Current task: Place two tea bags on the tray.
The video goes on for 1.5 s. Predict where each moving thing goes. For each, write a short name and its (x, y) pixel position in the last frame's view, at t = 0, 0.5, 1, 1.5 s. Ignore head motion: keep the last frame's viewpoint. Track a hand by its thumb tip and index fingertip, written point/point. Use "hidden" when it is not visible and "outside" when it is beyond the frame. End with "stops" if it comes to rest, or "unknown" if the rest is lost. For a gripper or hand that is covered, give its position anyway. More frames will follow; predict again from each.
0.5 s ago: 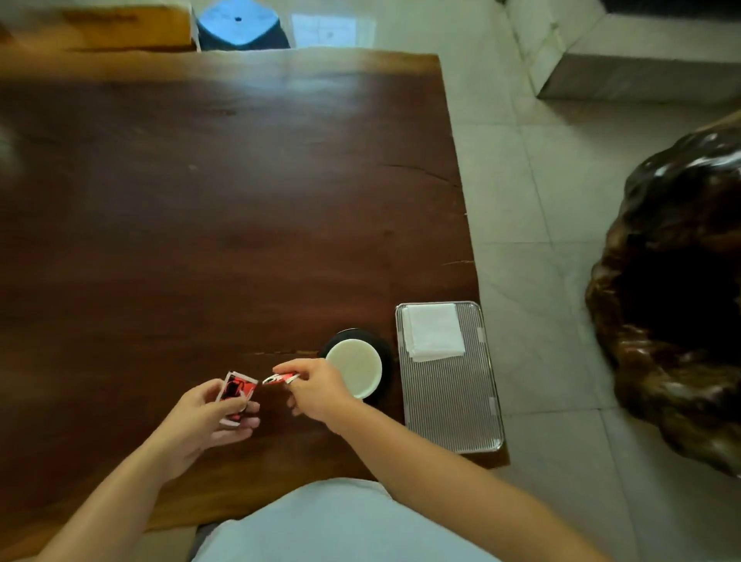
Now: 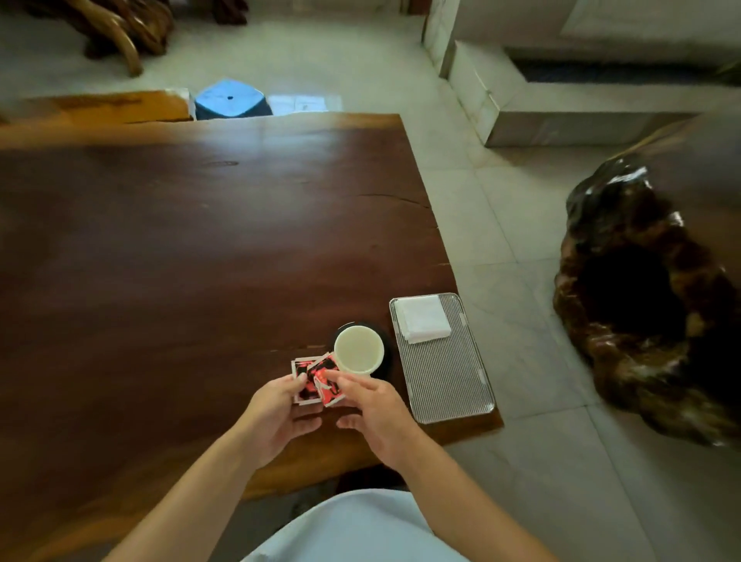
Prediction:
red and black tea bag: (306, 380) (351, 415) (420, 367) (430, 378)
red and black tea bag: (328, 381) (357, 418) (464, 361) (456, 372)
left hand: (305, 377)/(323, 381) (362, 415)/(373, 417) (422, 362)/(432, 369) (431, 385)/(431, 390)
right hand: (335, 378)/(320, 373) (343, 442)/(361, 391) (472, 362)/(466, 359) (459, 365)/(457, 366)

